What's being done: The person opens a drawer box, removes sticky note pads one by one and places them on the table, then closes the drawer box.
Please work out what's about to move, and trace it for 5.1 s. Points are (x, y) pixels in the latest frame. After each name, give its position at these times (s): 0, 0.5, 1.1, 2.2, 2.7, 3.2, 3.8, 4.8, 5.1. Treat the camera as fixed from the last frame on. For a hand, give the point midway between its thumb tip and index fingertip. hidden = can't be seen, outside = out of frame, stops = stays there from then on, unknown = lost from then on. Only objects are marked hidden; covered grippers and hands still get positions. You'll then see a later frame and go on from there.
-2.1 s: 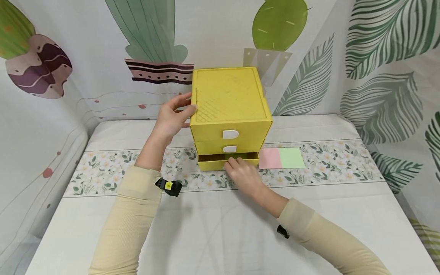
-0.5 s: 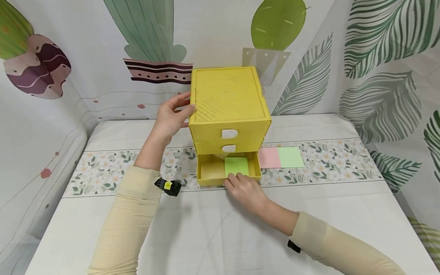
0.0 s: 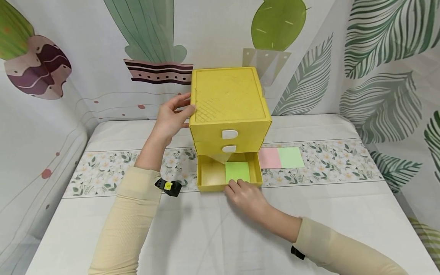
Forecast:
yellow plastic drawer: (229, 173) (229, 177) (230, 180) (230, 185) stops
right hand: (232, 187) (231, 196) (233, 206) (234, 218) (235, 222) (234, 223) (235, 221) (235, 204) (235, 202)

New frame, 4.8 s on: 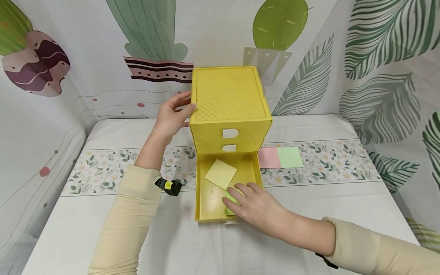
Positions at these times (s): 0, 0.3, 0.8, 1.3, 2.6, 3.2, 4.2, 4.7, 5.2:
bright green sticky note pad: (236, 202) (236, 202) (236, 202) (236, 202) (237, 202) (236, 197) (238, 192) (242, 186) (253, 179)
right hand: (235, 204) (235, 201) (239, 205) (238, 208) (235, 200) (235, 198) (238, 198) (241, 192) (250, 185)

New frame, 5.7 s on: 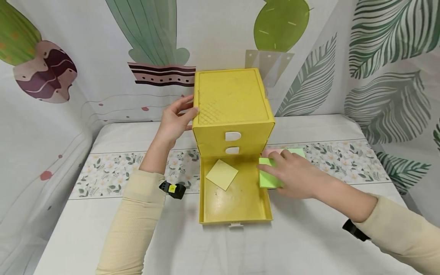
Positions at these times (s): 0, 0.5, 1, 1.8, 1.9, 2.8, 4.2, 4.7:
bright green sticky note pad: (272, 173) (289, 165) (301, 160) (312, 155) (313, 154) (316, 156) stops
right hand: (269, 177) (288, 168) (301, 161) (313, 153) (314, 153) (317, 153) (316, 152) (313, 150)

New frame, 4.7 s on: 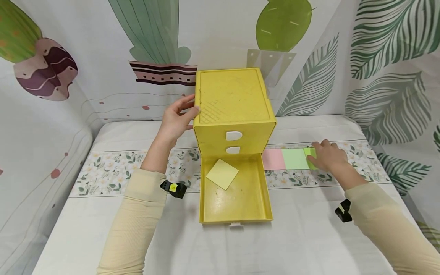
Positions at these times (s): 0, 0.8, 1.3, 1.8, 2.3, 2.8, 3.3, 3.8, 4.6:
right hand: (313, 150) (295, 155) (278, 165) (265, 169) (248, 173) (234, 175) (224, 176) (218, 177) (216, 178)

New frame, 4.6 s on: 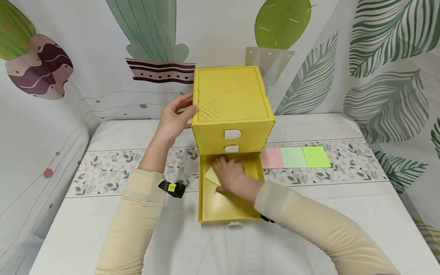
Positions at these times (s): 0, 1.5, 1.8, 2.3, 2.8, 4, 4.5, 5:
pale yellow sticky note pad: (220, 173) (221, 177) (221, 179) (232, 176) (247, 174) (298, 161) (316, 156) (328, 154)
right hand: (214, 177) (222, 178) (223, 180) (235, 176) (251, 175) (301, 163) (321, 157) (334, 155)

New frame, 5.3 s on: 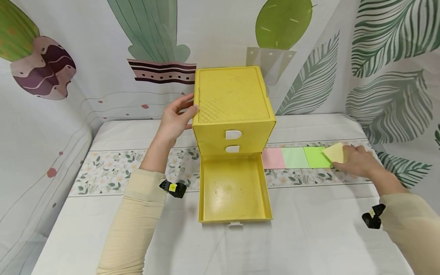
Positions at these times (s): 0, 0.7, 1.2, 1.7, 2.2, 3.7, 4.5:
right hand: (342, 154) (345, 155) (345, 155) (344, 155) (339, 155) (314, 155) (279, 174)

